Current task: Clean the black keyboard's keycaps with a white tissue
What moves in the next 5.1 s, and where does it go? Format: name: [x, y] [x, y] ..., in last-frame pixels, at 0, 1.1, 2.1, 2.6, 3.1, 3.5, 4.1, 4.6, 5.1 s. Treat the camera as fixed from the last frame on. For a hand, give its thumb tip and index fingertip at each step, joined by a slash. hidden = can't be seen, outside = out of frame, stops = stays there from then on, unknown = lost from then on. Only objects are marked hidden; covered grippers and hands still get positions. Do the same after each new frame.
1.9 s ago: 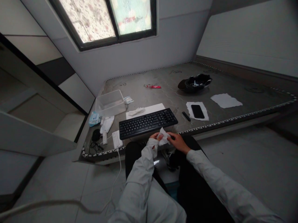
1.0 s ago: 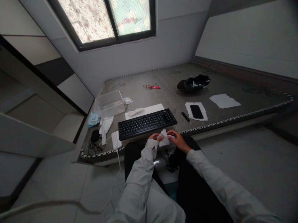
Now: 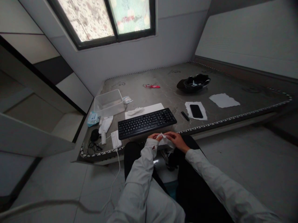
white tissue: [163, 139] [165, 139] [164, 139] [165, 138] [164, 134] [160, 130] [158, 127] [160, 129] [158, 131]
left hand: [163, 136]/[161, 135] [164, 136]/[163, 135] [163, 136]/[161, 132] [164, 137]/[163, 133] [160, 133]/[161, 131] [157, 128]/[158, 128] [158, 128]/[156, 126] [156, 128]/[156, 126] [154, 127]/[157, 131]
right hand: [165, 137]/[163, 136] [167, 133]/[165, 134] [166, 136]/[163, 136] [166, 135]/[164, 136] [163, 133]/[162, 131] [159, 128]/[157, 126] [159, 124]/[157, 125] [160, 126]/[158, 123] [161, 128]/[158, 127]

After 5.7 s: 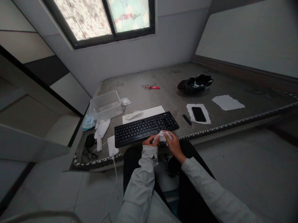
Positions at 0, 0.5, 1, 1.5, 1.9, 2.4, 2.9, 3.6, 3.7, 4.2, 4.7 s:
white tissue: [161, 136] [160, 138] [160, 139] [158, 139] [158, 136] [158, 137] [157, 137] [158, 136] [158, 136] [157, 136] [154, 138]
right hand: [165, 134]/[162, 132] [161, 138]/[161, 132] [162, 138]/[160, 131] [162, 137]/[162, 131] [163, 136]/[163, 135] [161, 137]/[161, 135] [163, 138]/[162, 136] [166, 138]/[164, 136] [165, 139]/[164, 136] [164, 136]/[163, 134] [169, 132]/[169, 131]

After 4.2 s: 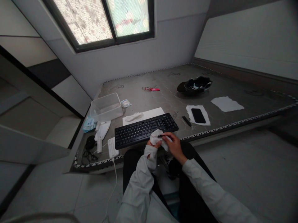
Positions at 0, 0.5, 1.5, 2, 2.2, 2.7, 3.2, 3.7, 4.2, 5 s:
white tissue: [156, 138] [154, 139] [155, 139] [154, 139] [154, 139] [154, 139] [154, 139] [159, 140] [168, 137] [170, 137]
small black pick tool: [162, 136] hidden hidden hidden hidden hidden hidden [175, 126] stops
left hand: [161, 141]/[159, 135] [155, 137]/[151, 136] [155, 137]/[151, 136] unknown
right hand: [163, 137]/[163, 136] [168, 133]/[168, 132] [170, 127]/[170, 128] [169, 128]/[170, 128] [169, 128]/[170, 128] [169, 128]/[171, 127] [170, 127]/[171, 127] [171, 127]/[173, 124] [171, 127]/[173, 124] [171, 126]/[170, 125]

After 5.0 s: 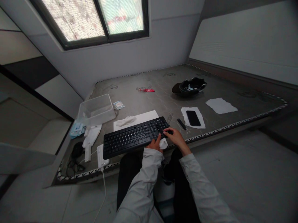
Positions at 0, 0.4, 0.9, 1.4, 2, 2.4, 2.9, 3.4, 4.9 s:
white tissue: [163, 144] [163, 144] [164, 144] [165, 144] [162, 147] [159, 151] [159, 150] [157, 150] [153, 151]
small black pick tool: [169, 132] [170, 132] [169, 132] [168, 132] [181, 129] [180, 130] [179, 130] [178, 131] [164, 154]
left hand: [160, 148]/[159, 134] [159, 149]/[159, 134] [160, 148]/[159, 134] [162, 150]/[159, 134] [160, 149]/[161, 142] [157, 148]/[158, 149] [157, 148]/[158, 149] [152, 147]/[154, 151] [151, 152]/[151, 148]
right hand: [164, 132]/[164, 131] [164, 131]/[164, 131] [164, 131]/[164, 131] [164, 132]/[165, 132] [179, 126]/[176, 128] [173, 130]/[173, 130] [172, 132]/[172, 130] [176, 132]/[176, 131] [159, 154]/[158, 152]

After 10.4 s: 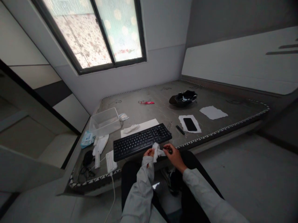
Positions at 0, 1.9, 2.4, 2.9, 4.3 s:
right hand: [164, 149]/[164, 148] [160, 135]/[161, 135] [159, 135]/[160, 136] [159, 136]/[161, 136] [175, 134]/[175, 135]

